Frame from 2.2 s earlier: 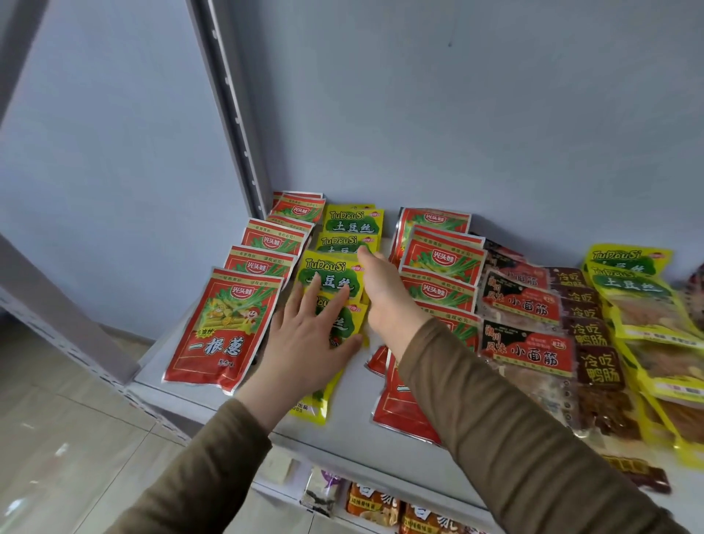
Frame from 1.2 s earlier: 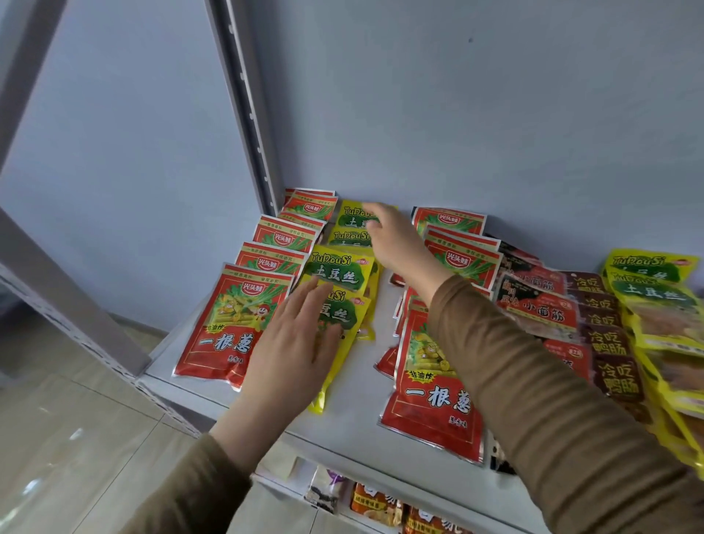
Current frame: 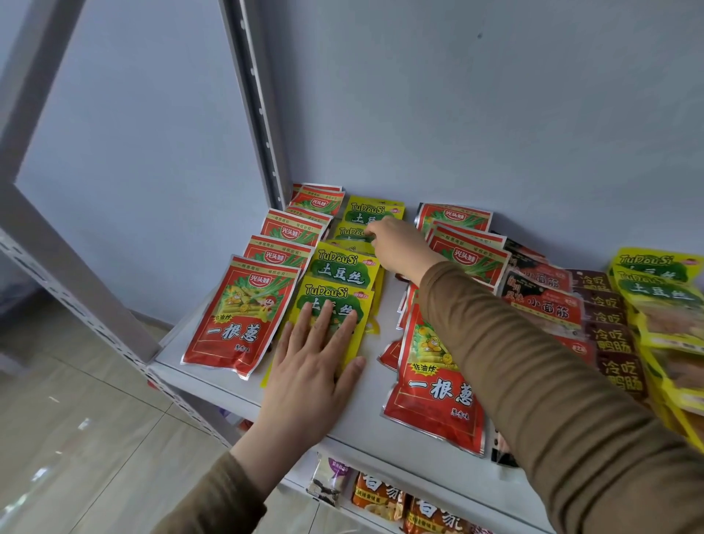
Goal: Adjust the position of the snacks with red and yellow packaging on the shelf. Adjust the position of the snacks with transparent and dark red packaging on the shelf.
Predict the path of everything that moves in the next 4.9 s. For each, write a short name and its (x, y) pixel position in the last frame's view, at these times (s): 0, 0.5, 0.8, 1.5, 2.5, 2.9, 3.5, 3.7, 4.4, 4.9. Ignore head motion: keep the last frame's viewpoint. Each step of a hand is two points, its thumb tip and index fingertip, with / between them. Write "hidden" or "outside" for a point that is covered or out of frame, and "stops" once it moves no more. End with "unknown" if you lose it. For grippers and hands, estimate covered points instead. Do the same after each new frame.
red and green snack packet: (438, 377) (438, 377) (438, 377) (438, 377) (438, 377) (440, 370) (437, 358) (429, 354) stops
red and green snack packet: (452, 291) (452, 291) (452, 291) (452, 291) (452, 291) (452, 291) (448, 288) (444, 284) (437, 278) (440, 275)
red and green snack packet: (469, 260) (469, 260) (469, 260) (469, 260) (469, 260) (469, 260) (482, 261) (484, 260) (475, 256) (455, 251)
clear gluten snack packet with red and black top: (560, 363) (560, 363) (560, 363) (560, 363) (560, 363) (560, 363) (622, 449) (614, 453) (584, 408) (584, 408)
left hand: (363, 352)/(354, 303) (362, 353)/(356, 304) (360, 353)/(353, 303) (358, 349)/(346, 301) (455, 364)/(442, 308) (514, 356)/(498, 304) (496, 328)/(479, 290) (494, 340)/(476, 290) (487, 319)/(484, 276) (486, 319)/(482, 271)
right hand: (379, 240)/(369, 230) (387, 234)/(387, 236) (348, 247)/(350, 242) (363, 256)/(349, 247) (514, 244)/(496, 242) (501, 301)/(488, 275) (507, 305)/(497, 293) (502, 373)/(489, 323) (488, 257)/(483, 237) (484, 237)/(485, 216)

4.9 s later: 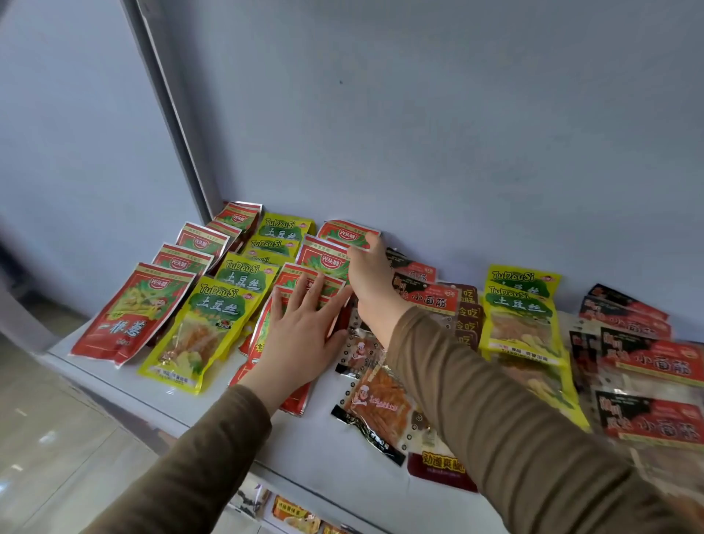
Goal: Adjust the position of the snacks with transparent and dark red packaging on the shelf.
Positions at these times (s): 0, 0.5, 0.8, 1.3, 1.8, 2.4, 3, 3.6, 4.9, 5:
red and green snack packet: (284, 352) (288, 353) (285, 358) (285, 359) (290, 361) (268, 353) (267, 357) (263, 363) stops
red and green snack packet: (309, 282) (312, 286) (313, 289) (314, 288) (311, 291) (292, 290) (293, 291) (304, 296) stops
clear gluten snack packet with red and black top: (385, 402) (385, 402) (385, 402) (385, 402) (385, 402) (385, 402) (385, 402) (405, 390) (384, 403) (386, 401)
clear gluten snack packet with red and black top: (427, 302) (427, 302) (427, 302) (427, 302) (427, 302) (427, 302) (427, 302) (422, 301) (395, 331) (398, 331)
left hand: (349, 323)/(349, 279) (337, 320)/(322, 277) (338, 326)/(319, 280) (337, 327)/(316, 280) (331, 329)/(306, 276) (311, 380)/(290, 321) (308, 371)/(284, 313) (419, 395)/(406, 335) (409, 401)/(391, 336) (411, 399)/(391, 337)
right hand: (356, 250)/(365, 232) (357, 249)/(361, 234) (365, 253)/(360, 239) (354, 253)/(352, 249) (350, 248)/(353, 245) (304, 307)/(297, 283) (303, 313)/(299, 283) (440, 311)/(454, 279) (437, 310)/(455, 277) (440, 298)/(451, 271)

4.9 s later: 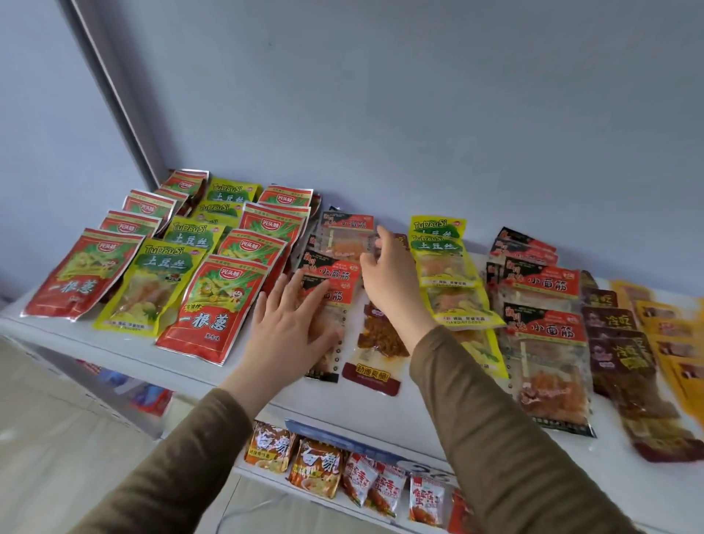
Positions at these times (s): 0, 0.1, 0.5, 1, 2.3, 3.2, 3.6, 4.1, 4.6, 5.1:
clear gluten snack packet with red and black top: (319, 325) (320, 324) (317, 328) (316, 328) (309, 331) (306, 333) (290, 334) stops
clear gluten snack packet with red and black top: (330, 270) (331, 268) (331, 268) (326, 267) (315, 271) stops
clear gluten snack packet with red and black top: (347, 235) (347, 233) (342, 228) (330, 246) stops
left hand: (342, 324)/(327, 275) (343, 322)/(328, 275) (343, 323)/(322, 277) (342, 325)/(323, 279) (346, 322)/(328, 275) (329, 332)/(316, 285) (350, 307)/(339, 265) (406, 312)/(402, 282) (406, 311)/(406, 276) (407, 312)/(409, 280)
right hand: (365, 250)/(382, 223) (370, 242)/(382, 220) (369, 230)/(371, 217) (349, 253)/(338, 253) (360, 224)/(353, 223) (351, 245)/(334, 235) (429, 222)/(411, 210) (426, 277)/(415, 257) (399, 246)/(401, 223) (406, 233)/(397, 221)

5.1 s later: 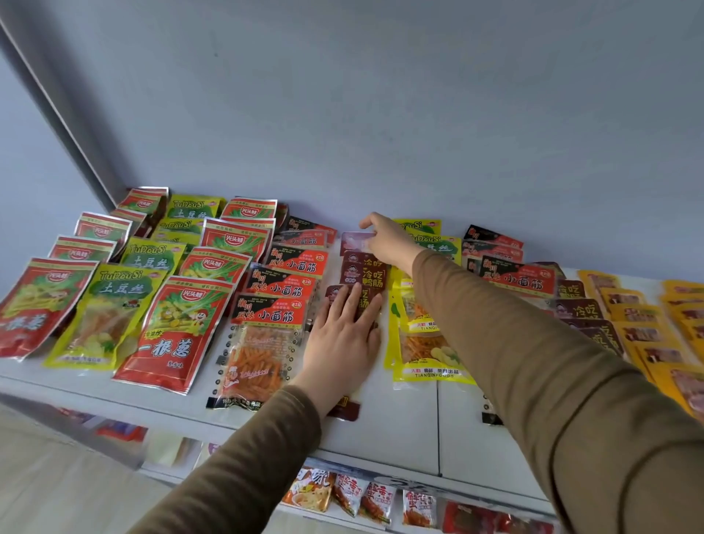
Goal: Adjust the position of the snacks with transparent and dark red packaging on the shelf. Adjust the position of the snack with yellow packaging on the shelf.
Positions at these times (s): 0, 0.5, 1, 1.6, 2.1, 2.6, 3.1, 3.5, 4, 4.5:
dark red duck snack packet: (347, 355) (338, 363) (336, 363) (329, 355) (332, 366) (331, 366) (359, 366) stops
yellow potato snack packet: (436, 251) (436, 251) (436, 251) (436, 251) (436, 251) (436, 251) (436, 251) (484, 262) (507, 225) (510, 296)
yellow potato snack packet: hidden hidden hidden hidden (439, 310) (439, 310) (439, 310) (439, 310) (429, 301) (427, 342)
yellow potato snack packet: hidden hidden hidden hidden hidden hidden (436, 356) (453, 354) (434, 354) hidden
left hand: (378, 321)/(379, 287) (372, 328)/(377, 294) (372, 329)/(378, 295) (371, 319)/(370, 277) (348, 381)/(346, 335) (347, 377)/(344, 334) (428, 321)/(412, 284) (480, 373)/(440, 304) (419, 331)/(418, 293) (405, 368)/(415, 344)
right hand: (375, 239)/(365, 227) (378, 240)/(365, 234) (368, 248)/(357, 246) (364, 241)/(351, 241) (359, 287)/(351, 271) (347, 301)/(358, 278) (470, 267)/(465, 242) (422, 290)/(424, 258) (466, 227)/(452, 211) (476, 308)/(454, 279)

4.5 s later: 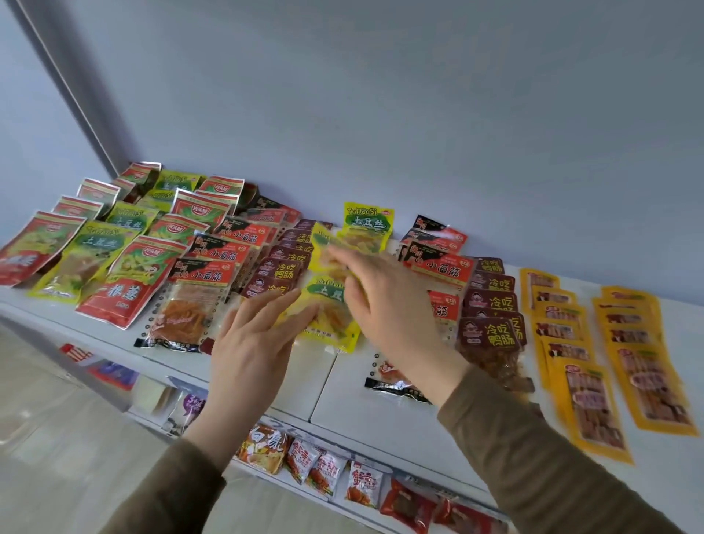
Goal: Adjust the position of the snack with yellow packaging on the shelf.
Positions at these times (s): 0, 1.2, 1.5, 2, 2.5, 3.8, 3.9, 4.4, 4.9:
yellow potato snack packet: (328, 251) (346, 262) (346, 262) (346, 262) (346, 262) (346, 262) (346, 262) (354, 253) (349, 257)
yellow potato snack packet: (328, 308) (304, 361) (304, 350) (297, 353) (302, 354) (304, 342) stops
yellow potato snack packet: (366, 226) (366, 226) (362, 223) (341, 217) (371, 223) stops
yellow potato snack packet: hidden hidden hidden hidden (378, 226) (405, 173) (409, 175) (421, 173) (419, 165)
left hand: (295, 324)/(308, 305) (349, 383)/(349, 329) (348, 375)/(348, 323) (346, 377)/(343, 323) (347, 378)/(344, 324) (343, 221)/(332, 209) (351, 224)/(342, 217) (365, 239)/(357, 242) (357, 245)/(364, 245)
right hand: (351, 275)/(332, 246) (365, 257)/(360, 269) (381, 224)/(375, 220) (364, 232)/(364, 231) (390, 207)/(384, 211) (411, 180)/(415, 177) (414, 183)/(419, 179) (427, 181)/(433, 177) (434, 178)/(439, 176)

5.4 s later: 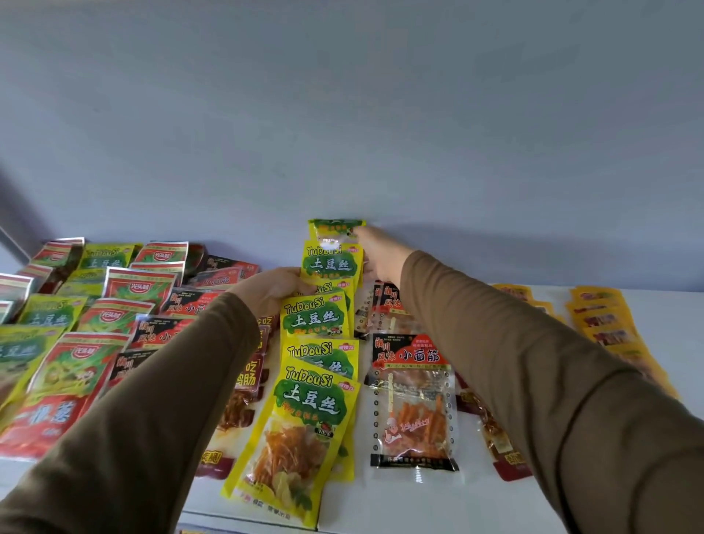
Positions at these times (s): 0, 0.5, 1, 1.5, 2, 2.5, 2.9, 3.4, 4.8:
yellow potato snack packet: (295, 443) (295, 443) (294, 418) (291, 456) (291, 456) (291, 456) (291, 456) (296, 468) (295, 439)
yellow potato snack packet: (322, 358) (322, 358) (324, 342) (310, 345) (310, 345) (317, 353) (313, 352) stops
yellow potato snack packet: (332, 264) (332, 268) (326, 273) (325, 280) (325, 280) (325, 280) (324, 283) (325, 290) (325, 290)
yellow potato snack packet: (336, 233) (326, 257) stops
left hand: (311, 295)/(319, 287) (326, 334)/(308, 295) (351, 394)/(327, 338) (264, 383)/(241, 346) (248, 362)/(247, 321) (296, 326)/(268, 295) (302, 298)/(291, 273) (322, 459)/(318, 403) (327, 442)/(313, 380)
right hand: (352, 230)/(351, 241) (345, 274)/(345, 267) (332, 258)/(354, 260) (308, 347)/(327, 297) (305, 347)/(338, 295) (339, 305)/(357, 284) (342, 288)/(344, 278) (325, 366)/(322, 335) (320, 396)/(319, 354)

